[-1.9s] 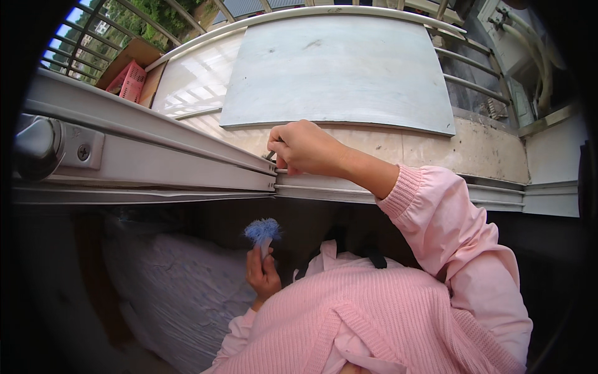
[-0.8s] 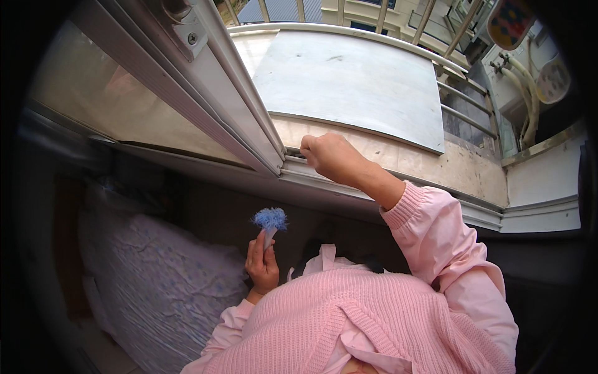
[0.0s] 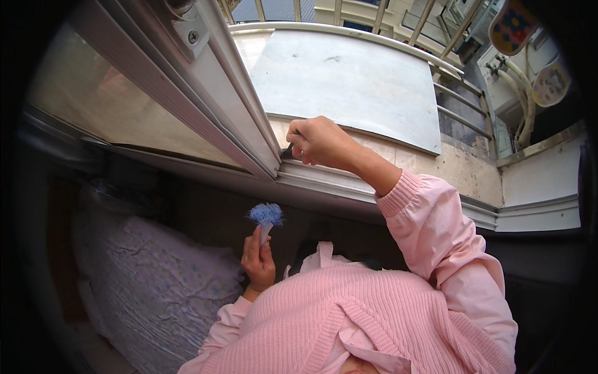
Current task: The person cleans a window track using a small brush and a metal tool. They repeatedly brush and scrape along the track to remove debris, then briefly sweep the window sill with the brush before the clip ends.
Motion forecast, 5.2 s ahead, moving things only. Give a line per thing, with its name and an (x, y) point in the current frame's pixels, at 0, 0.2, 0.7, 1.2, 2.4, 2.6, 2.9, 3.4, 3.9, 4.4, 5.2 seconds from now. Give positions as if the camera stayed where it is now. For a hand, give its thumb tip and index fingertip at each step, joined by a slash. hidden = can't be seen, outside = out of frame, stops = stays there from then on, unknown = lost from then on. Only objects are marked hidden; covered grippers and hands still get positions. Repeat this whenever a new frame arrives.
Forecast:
small thin black brush: (290, 150) (295, 153) (297, 157) (297, 171) (294, 179) (319, 185) (279, 175) (285, 175) (291, 177) (305, 176) (303, 178)
right hand: (291, 139)/(295, 147) (297, 144)/(303, 153) (301, 152)/(304, 153) (308, 180)/(311, 179) (303, 187)/(308, 182) (321, 188)/(324, 183) (285, 186)/(288, 182) (288, 177)/(294, 173) (296, 174)/(298, 171) (307, 169)/(312, 168) (303, 169)/(307, 170)

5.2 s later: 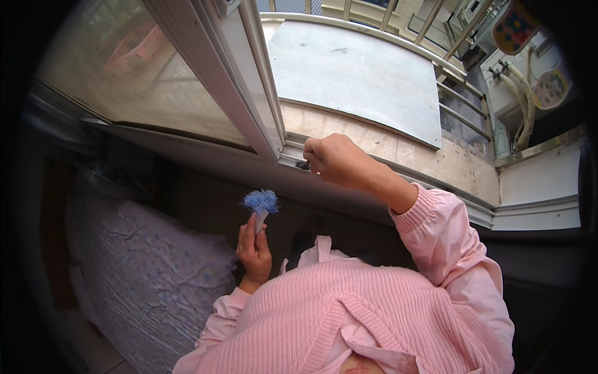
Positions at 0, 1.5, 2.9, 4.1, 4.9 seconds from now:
small thin black brush: (306, 164) (326, 171) (293, 159) (322, 151) (302, 160)
right hand: (307, 155)/(311, 156) (336, 172)/(340, 171) (296, 153)/(301, 161) (327, 147)/(327, 158) (308, 157)/(309, 157)

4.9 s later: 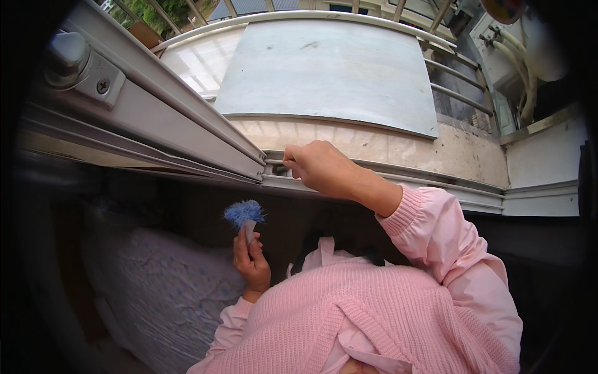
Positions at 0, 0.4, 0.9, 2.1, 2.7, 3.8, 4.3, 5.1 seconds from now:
blue-bristled brush with white handle: (249, 227) (253, 225) (254, 222) (259, 214) (252, 217) (251, 219) (251, 217) (267, 209)
small thin black brush: (284, 168) (298, 161) (333, 157) (354, 179) (335, 164) (273, 157) (286, 161) (375, 174)
left hand: (254, 239)/(247, 225) (258, 237)/(250, 222) (257, 238)/(247, 223) (261, 229)/(254, 212) (255, 232)/(247, 216) (255, 233)/(246, 218) (255, 233)/(247, 215) (265, 228)/(260, 208)
right hand: (290, 164)/(292, 163) (305, 157)/(309, 163) (337, 152)/(340, 159) (361, 182)/(362, 182) (337, 151)/(345, 162) (272, 152)/(277, 157) (293, 159)/(298, 158) (381, 171)/(379, 172)

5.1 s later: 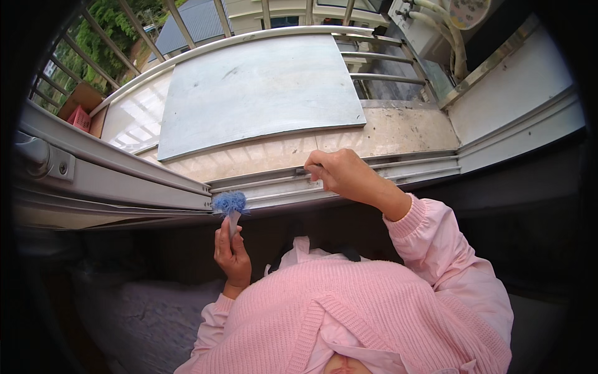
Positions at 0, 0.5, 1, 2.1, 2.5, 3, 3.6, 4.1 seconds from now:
blue-bristled brush with white handle: (233, 217) (232, 220) (234, 213) (234, 199) (245, 196) (235, 201) (258, 196) (260, 194)
small thin black brush: (307, 168) (224, 157) (362, 134) (305, 186) (301, 190) (293, 197) (367, 188) (329, 174)
left hand: (235, 232)/(228, 217) (235, 234)/(226, 220) (237, 228)/(230, 213) (232, 220)/(227, 203) (238, 218)/(237, 200) (232, 223)/(228, 206) (249, 217)/(250, 199) (250, 214)/(252, 196)
right hand: (311, 165)/(312, 166) (229, 147)/(229, 156) (357, 123)/(356, 129) (322, 195)/(320, 194) (318, 200)/(317, 199) (315, 208)/(314, 206) (372, 196)/(372, 190) (338, 178)/(338, 174)

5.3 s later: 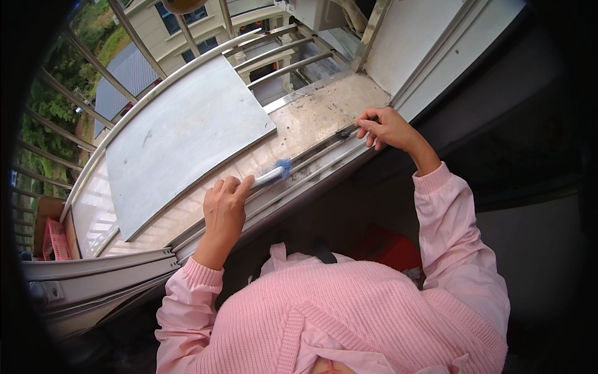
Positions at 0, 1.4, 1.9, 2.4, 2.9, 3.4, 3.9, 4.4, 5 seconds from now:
blue-bristled brush with white handle: (268, 177) (274, 175) (293, 163) (303, 150) (280, 123) (281, 176) (297, 162) (301, 116) (280, 174)
small thin black brush: (354, 128) (348, 131) (329, 141) (335, 134) (336, 92) (349, 137) (331, 143) (335, 105) (351, 138)
left hand: (245, 191)/(251, 179) (243, 191)/(259, 175) (261, 180)/(278, 166) (272, 166)/(286, 152) (253, 145)/(264, 131) (249, 195)/(265, 176) (270, 179)/(280, 165) (272, 137)/(284, 123) (251, 192)/(266, 174)
right hand: (360, 120)/(357, 127) (357, 126)/(351, 128) (334, 140)/(329, 142) (338, 130)/(332, 133) (349, 91)/(342, 92) (360, 135)/(353, 136) (338, 140)/(331, 142) (342, 105)/(334, 106) (363, 134)/(356, 135)

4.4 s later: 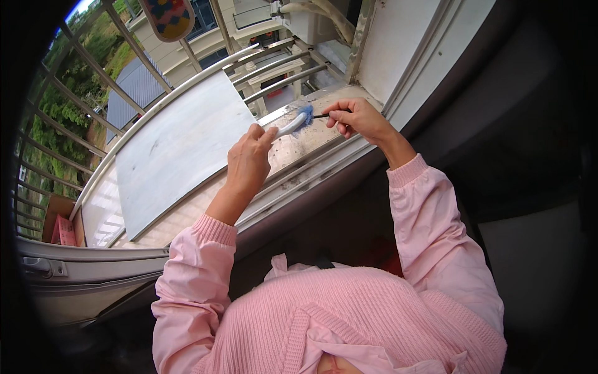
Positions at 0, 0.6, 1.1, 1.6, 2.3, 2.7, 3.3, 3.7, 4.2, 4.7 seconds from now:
blue-bristled brush with white handle: (291, 126) (271, 181) (278, 177) (287, 172) (291, 109) (262, 149) (283, 172) (293, 166) (255, 118) (249, 173)
small thin black brush: (324, 115) (340, 147) (336, 144) (326, 149) (321, 100) (337, 132) (325, 149) (323, 153) (333, 102) (330, 153)
left hand: (263, 147)/(274, 133) (243, 198)/(257, 181) (248, 193)/(263, 176) (257, 186)/(271, 174) (268, 138)/(276, 124) (242, 168)/(249, 154) (255, 189)/(267, 176) (264, 179)/(278, 167) (240, 140)/(244, 126) (234, 199)/(237, 178)
right hand: (331, 115)/(324, 116) (353, 143)/(346, 144) (347, 141)/(341, 138) (340, 145)/(332, 145) (332, 100)/(326, 102) (351, 126)/(342, 129) (336, 145)/(330, 148) (328, 147)/(322, 151) (344, 99)/(339, 100) (349, 147)/(342, 148)

